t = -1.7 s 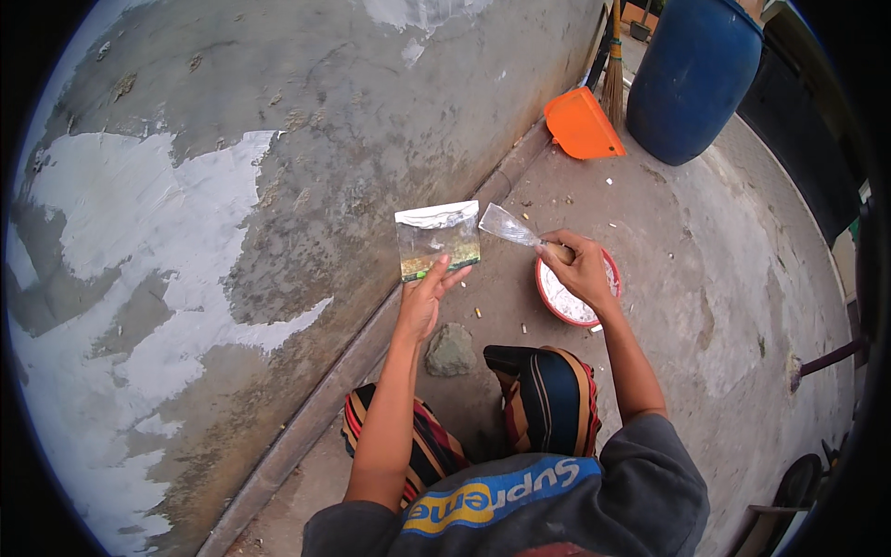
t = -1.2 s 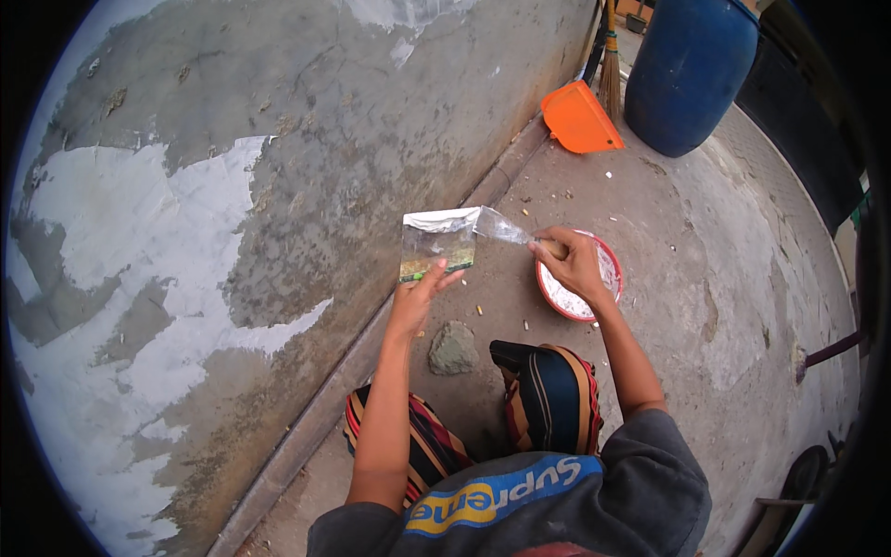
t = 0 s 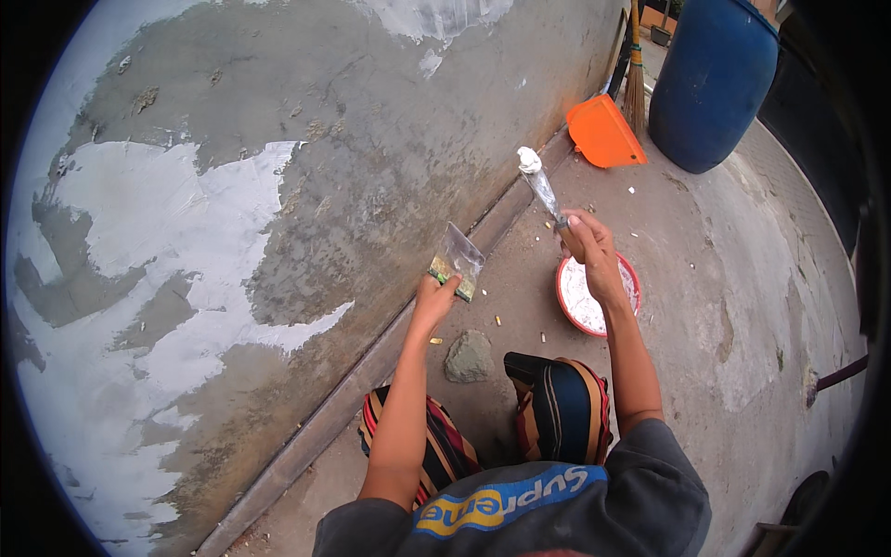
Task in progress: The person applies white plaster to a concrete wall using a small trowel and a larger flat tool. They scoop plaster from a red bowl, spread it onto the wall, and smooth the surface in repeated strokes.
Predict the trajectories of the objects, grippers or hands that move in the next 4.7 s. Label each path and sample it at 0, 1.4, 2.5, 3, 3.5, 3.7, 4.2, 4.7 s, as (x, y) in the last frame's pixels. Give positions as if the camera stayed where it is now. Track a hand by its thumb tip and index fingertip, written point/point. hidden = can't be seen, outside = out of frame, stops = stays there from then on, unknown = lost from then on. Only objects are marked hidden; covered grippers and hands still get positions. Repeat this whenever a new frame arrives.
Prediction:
narrow putty knife with wooden handle: (548, 201) (370, 129) (235, 65) (168, 103) (173, 91) (140, 91) (147, 90) (136, 98)
wide flat rectangular metal scraper: (458, 260) (467, 342) hidden hidden hidden hidden hidden hidden
left hand: (459, 275)/(455, 261) (461, 320)/(472, 309) (468, 313)/(473, 307) stops
right hand: (569, 220)/(552, 216) (403, 179)/(387, 140) (283, 120)/(247, 80) (243, 120)/(167, 120) (272, 114)/(190, 105) (225, 112)/(136, 104) (234, 129)/(150, 108) (219, 132)/(132, 115)

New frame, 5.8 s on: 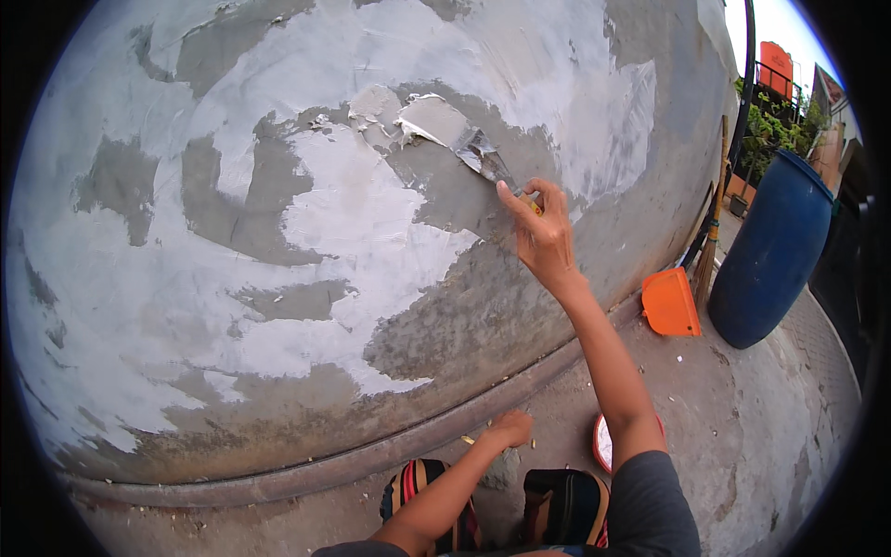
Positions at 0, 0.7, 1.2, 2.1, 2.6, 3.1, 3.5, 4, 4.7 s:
narrow putty knife with wooden handle: (498, 171) (549, 234) (535, 367) (562, 393) (515, 385) stops
wide flat rectangular metal scraper: hidden (519, 404) (558, 354) (585, 345) (551, 155) (454, 137) (435, 152) (403, 187) (477, 98)
left hand: (518, 433)/(520, 429) (514, 403)/(520, 393) (552, 371)/(553, 354) (571, 396)/(586, 365) (518, 375)/(538, 370) stops
right hand: (523, 213)/(501, 185) (565, 267)/(555, 236) (554, 383)/(557, 371) (597, 351)/(590, 349) (555, 182)/(545, 146) (483, 168)/(451, 127) (470, 175)/(433, 137) (451, 196)/(403, 164) (504, 140)/(474, 85)

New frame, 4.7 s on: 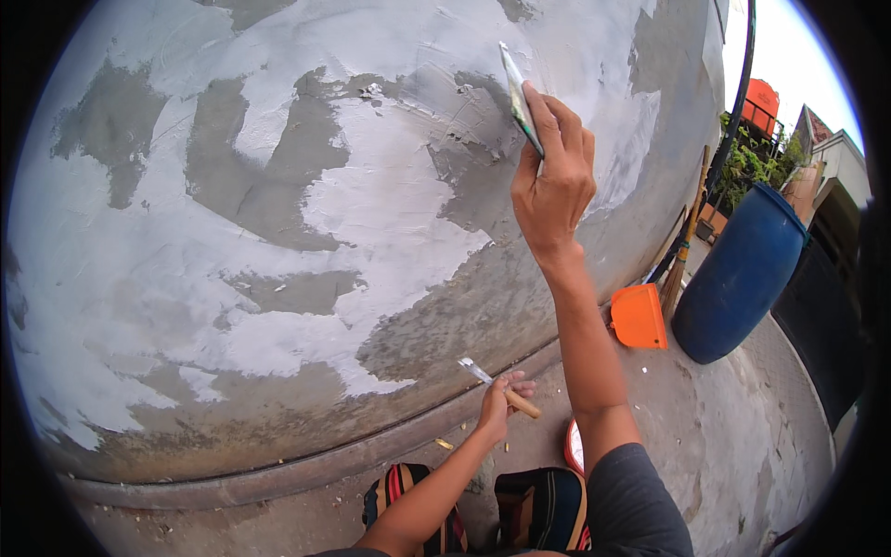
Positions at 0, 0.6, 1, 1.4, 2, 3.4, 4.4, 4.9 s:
wide flat rectangular metal scraper: (522, 102) (511, 94) (529, 143) (473, 211) (476, 199) (451, 181) (520, 150) (538, 112)
right hand: (536, 147)/(527, 89) (537, 136)/(520, 88) (543, 184)/(537, 135) (500, 238)/(482, 194) (517, 222)/(490, 183) (475, 217)/(452, 173) (533, 192)/(526, 144) (548, 144)/(545, 111)

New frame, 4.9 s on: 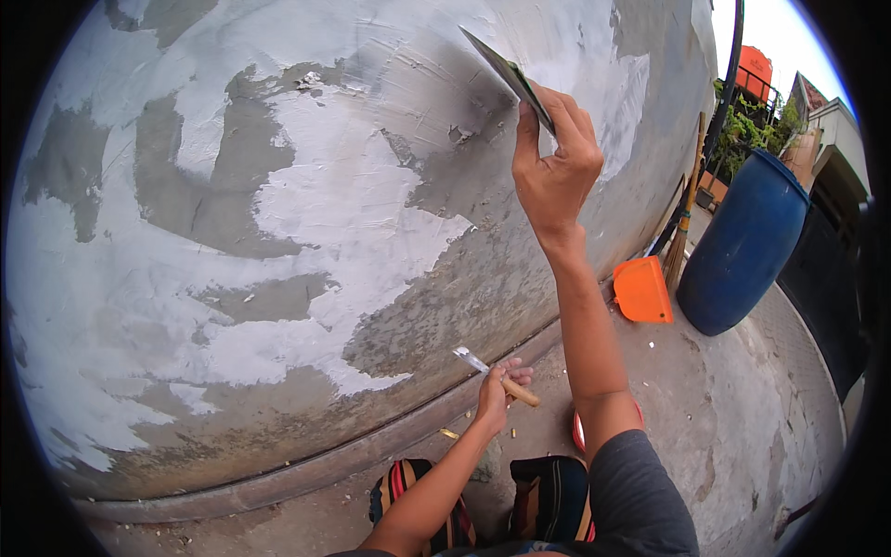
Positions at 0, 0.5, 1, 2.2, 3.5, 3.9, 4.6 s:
wide flat rectangular metal scraper: (511, 79) (419, 167) (366, 181) (531, 173) (465, 194) (471, 201) (545, 177)
right hand: (526, 114)/(517, 78) (474, 179)/(441, 150) (424, 190)/(374, 165) (503, 218)/(505, 175) (502, 222)/(487, 170) (496, 226)/(474, 187) (557, 187)/(537, 158)

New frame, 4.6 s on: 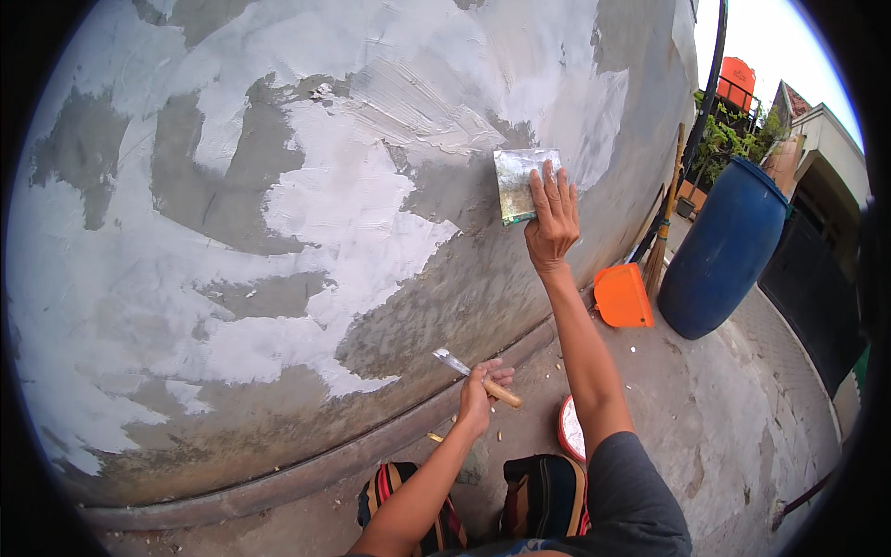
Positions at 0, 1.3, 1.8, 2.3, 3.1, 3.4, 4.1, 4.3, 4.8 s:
narrow putty knife with wooden handle: (476, 377) (475, 377) (480, 378) (473, 376) (484, 362) (487, 357) (559, 347) stops
wide flat rectangular metal scraper: (526, 185) (444, 167) (477, 126) (507, 265) (486, 343) (508, 350) (499, 348) (500, 349) (504, 356)
left hand: (482, 368)/(500, 361) (481, 368)/(498, 362) (485, 368)/(503, 363) (481, 367)/(477, 365) (480, 349)/(489, 351) (498, 355)/(496, 357) (500, 357)/(485, 354) (502, 358)/(487, 355) (503, 362)/(496, 362)
right hand: (538, 195)/(519, 167) (486, 196)/(457, 156) (511, 170)/(486, 125) (513, 288)/(512, 263) (491, 382)/(485, 365) (498, 391)/(489, 373) (566, 356)/(565, 353) (565, 355)/(564, 352) (570, 352)/(570, 348)

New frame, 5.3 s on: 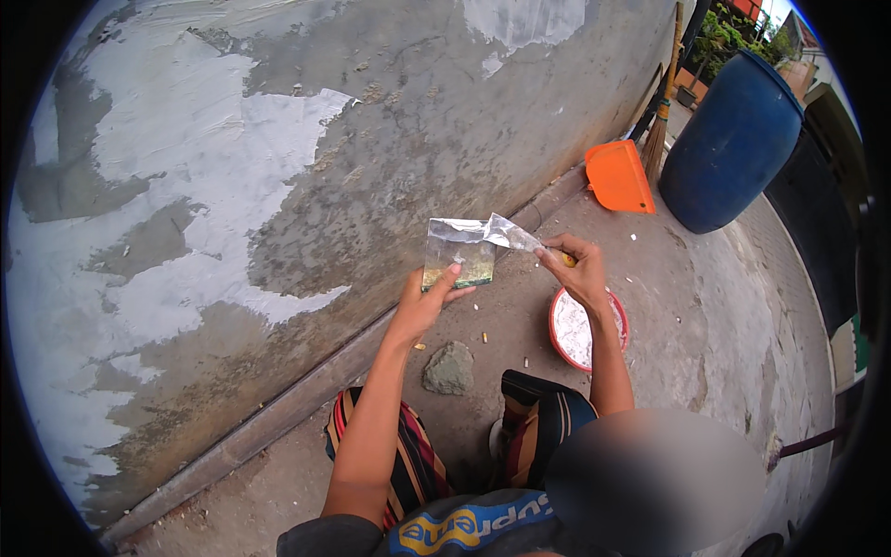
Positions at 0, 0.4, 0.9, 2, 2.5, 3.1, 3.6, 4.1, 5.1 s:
narrow putty knife with wooden handle: (532, 244) (494, 243) (423, 165) (416, 148) (424, 135) (425, 143) (503, 217) (528, 235) (477, 189)
wide flat rectangular metal scraper: (459, 253) (478, 273) hidden hidden hidden hidden hidden (457, 306) (367, 437)
left hand: (460, 263)/(457, 262) (473, 288)/(465, 283) (445, 330)/(450, 324) (444, 331)/(449, 324) (445, 332)/(451, 325) (446, 332)/(452, 324) (442, 313)/(443, 298) (447, 320)/(444, 299) (361, 434)/(365, 418)
right hand: (539, 253)/(541, 246) (513, 246)/(507, 239) (440, 192)/(436, 160) (427, 171)/(423, 144) (429, 164)/(428, 135) (431, 170)/(432, 141) (521, 228)/(504, 209) (549, 247)/(528, 227) (482, 208)/(474, 182)

